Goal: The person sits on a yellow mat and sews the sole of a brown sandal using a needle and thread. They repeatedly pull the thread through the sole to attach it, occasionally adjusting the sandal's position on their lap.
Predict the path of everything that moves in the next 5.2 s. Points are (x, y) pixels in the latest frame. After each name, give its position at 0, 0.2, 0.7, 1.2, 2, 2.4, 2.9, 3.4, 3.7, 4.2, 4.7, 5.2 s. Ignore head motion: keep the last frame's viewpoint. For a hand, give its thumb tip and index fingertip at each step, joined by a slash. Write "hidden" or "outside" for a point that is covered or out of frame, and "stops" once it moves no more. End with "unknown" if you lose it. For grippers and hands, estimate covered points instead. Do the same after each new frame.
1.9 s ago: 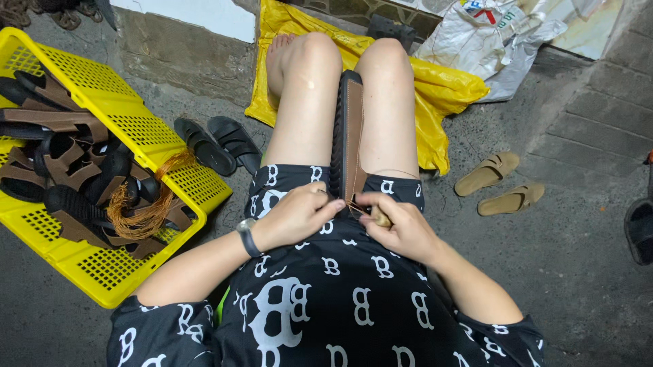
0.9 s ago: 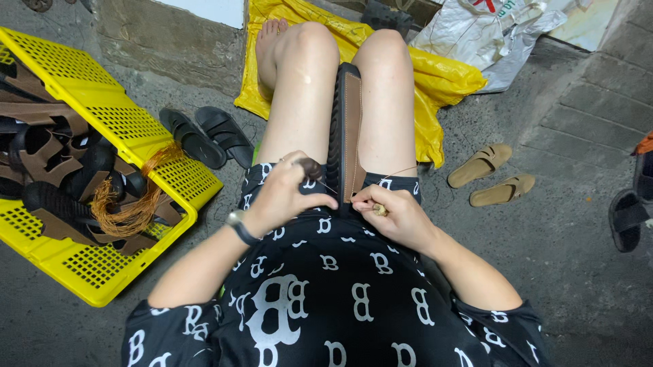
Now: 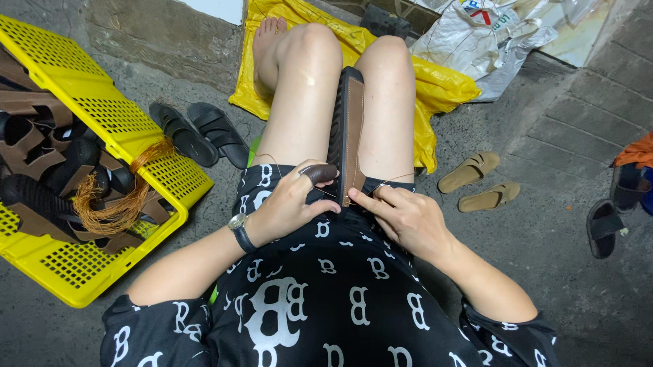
wooden-handled sewing awl: (375, 196) (375, 195) (370, 200) (366, 205) (388, 212) (364, 212) (376, 221) (388, 230) (387, 225) (363, 208) stops
strand of orange sewing thread: (333, 195) (332, 194) (329, 188) (355, 207) (371, 210) (350, 217) (446, 204) (361, 215) (357, 212) (306, 187) (328, 197) (326, 194)
left hand: (342, 207)/(339, 174) (341, 205)/(340, 172) (346, 204)/(342, 169) (338, 223)/(335, 216) (357, 219)/(350, 206) (345, 235)/(337, 231) (347, 234)/(335, 209) (303, 174)/(332, 194) (332, 207)/(322, 210) (289, 167)/(267, 165) (341, 211)/(340, 177) (346, 211)/(340, 177)
right hand: (377, 208)/(354, 193) (377, 207)/(354, 193) (369, 206)/(348, 189) (361, 215)/(365, 196) (421, 239)/(391, 211) (376, 226)/(367, 216) (587, 189)/(590, 186) (367, 230)/(359, 226) (365, 221)/(356, 220) (365, 216)/(357, 195) (376, 216)/(357, 197) (362, 210)/(348, 191)

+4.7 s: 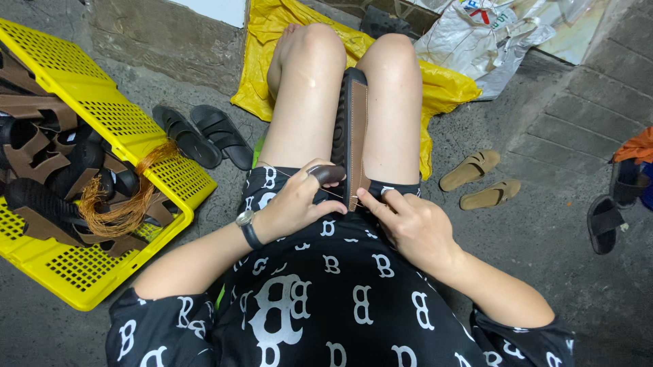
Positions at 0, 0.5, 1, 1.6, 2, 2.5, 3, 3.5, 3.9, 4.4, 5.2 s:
wooden-handled sewing awl: (370, 205) (370, 205) (370, 205) (374, 203) (368, 208) (529, 151) (393, 219) (384, 206) hidden hidden hidden
strand of orange sewing thread: (335, 195) (332, 192) (352, 211) (363, 202) (352, 212) (425, 182) (357, 207) (330, 189) (313, 180) (329, 189) (330, 187)
left hand: (348, 209)/(346, 175) (353, 208)/(346, 175) (334, 213)/(348, 201) (361, 207)/(354, 200) (349, 215)/(339, 223) (347, 220)/(337, 184) (296, 165)/(324, 179) (340, 201)/(310, 186) (270, 140)/(250, 138) (344, 205)/(339, 175) (350, 203)/(346, 168)
right hand: (382, 213)/(363, 195) (368, 207)/(354, 189) (370, 213)/(369, 196) (407, 218)/(378, 196) (386, 222)/(370, 211) (537, 177)/(527, 168) (368, 219)/(365, 219) (359, 203)/(355, 204) (376, 205)/(360, 189) (381, 205)/(359, 191) (370, 203)/(351, 182)

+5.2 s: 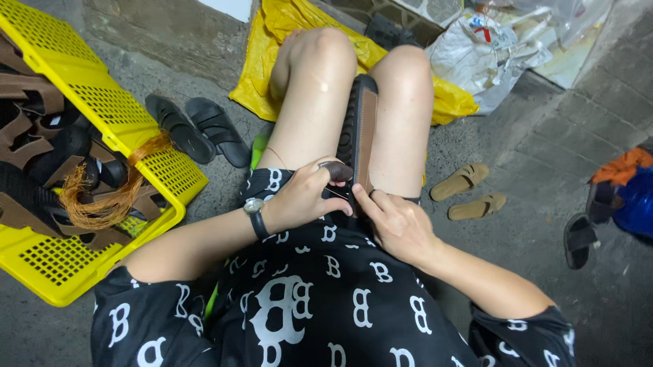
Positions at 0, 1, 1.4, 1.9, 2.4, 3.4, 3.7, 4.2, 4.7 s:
wooden-handled sewing awl: hidden hidden (370, 216) (379, 220) (620, 146) (391, 217) hidden hidden hidden
strand of orange sewing thread: (336, 193) (364, 212) (360, 222) (361, 226) (468, 181) (337, 194) (320, 186) (340, 197) (337, 196)
left hand: (354, 210)/(353, 174) (362, 215)/(357, 203) (354, 224)/(343, 232) (356, 227)/(341, 231) (348, 228)/(338, 193) (344, 212)/(327, 187) (300, 155)/(294, 137) (354, 210)/(355, 175) (355, 212)/(354, 178)
right hand: (373, 211)/(356, 189) (406, 230)/(382, 204) (387, 227)/(378, 219) (401, 225)/(393, 215) (560, 172)/(561, 176) (367, 216)/(363, 208) (388, 215)/(371, 200) (392, 216)/(371, 199) (368, 212)/(357, 191)

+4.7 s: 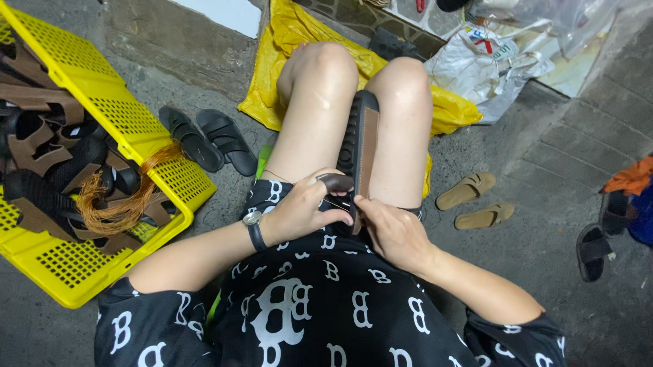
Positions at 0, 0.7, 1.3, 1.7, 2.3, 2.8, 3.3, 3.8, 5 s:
wooden-handled sewing awl: hidden (381, 209) (378, 226) (383, 228) (390, 231) (396, 233) (397, 219) (534, 170) hidden
strand of orange sewing thread: (337, 203) (348, 209) (368, 227) (366, 224) (430, 215) (383, 147) (383, 145) (399, 208) (340, 198)
left hand: (355, 219)/(353, 185) (342, 222)/(342, 194) (358, 218)/(347, 227) (359, 236)/(346, 229) (362, 235)/(347, 227) (332, 194)/(331, 219) (345, 210)/(325, 204) (245, 136)/(244, 121) (362, 226)/(353, 174)
right hand: (368, 218)/(357, 198) (374, 223)/(367, 207) (392, 237)/(377, 227) (499, 194)/(495, 190) (511, 190)/(499, 194) (376, 232)/(369, 216) (368, 217)/(361, 212) (507, 187)/(509, 169) (384, 214)/(362, 193)

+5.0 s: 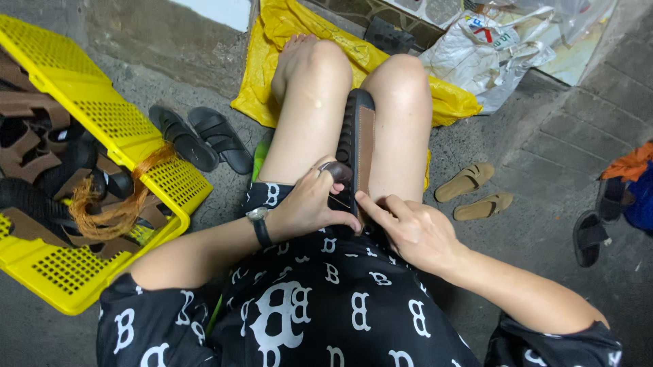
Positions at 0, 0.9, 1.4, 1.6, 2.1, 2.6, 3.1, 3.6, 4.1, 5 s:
wooden-handled sewing awl: hidden hidden (374, 228) (377, 221) (390, 220) (405, 220) (393, 211) hidden hidden (376, 204)
strand of orange sewing thread: (339, 201) (350, 211) (366, 216) (363, 221) (370, 214) (341, 202) (335, 196) (336, 197) (338, 198) (349, 202)
left hand: (361, 229)/(351, 175) (344, 221)/(344, 188) (362, 217)/(348, 223) (358, 225)/(347, 227) (355, 221)/(332, 197) (322, 166)/(340, 186) (349, 213)/(326, 184) (342, 207)/(335, 166) (354, 213)/(352, 176) (344, 217)/(356, 207)
right hand: (384, 217)/(361, 195) (378, 221)/(370, 207) (394, 239)/(375, 229) (387, 226)/(385, 222) (438, 213)/(430, 186) (376, 219)/(373, 219) (367, 210)/(362, 206) (391, 211)/(371, 201) (392, 214)/(369, 200) (375, 216)/(370, 197)

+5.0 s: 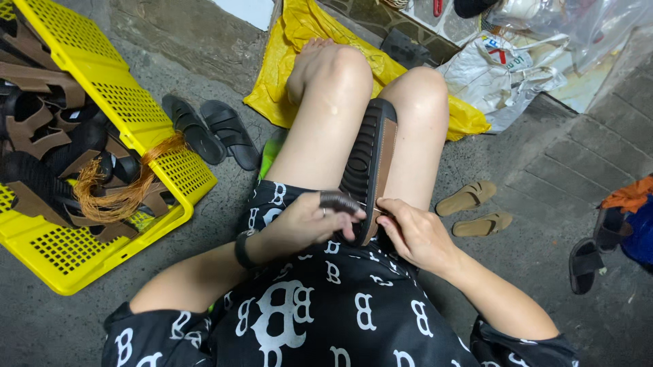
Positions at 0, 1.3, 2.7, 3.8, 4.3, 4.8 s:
wooden-handled sewing awl: (383, 210) hidden (419, 221) hidden hidden (384, 205)
strand of orange sewing thread: (357, 205) (381, 223) (386, 209) (352, 197) (351, 195) (365, 204)
left hand: (351, 219)/(363, 211) (374, 236)/(365, 228) (362, 199)/(342, 209) (365, 216)/(367, 175) (366, 216)/(364, 175) (351, 206)/(362, 198)

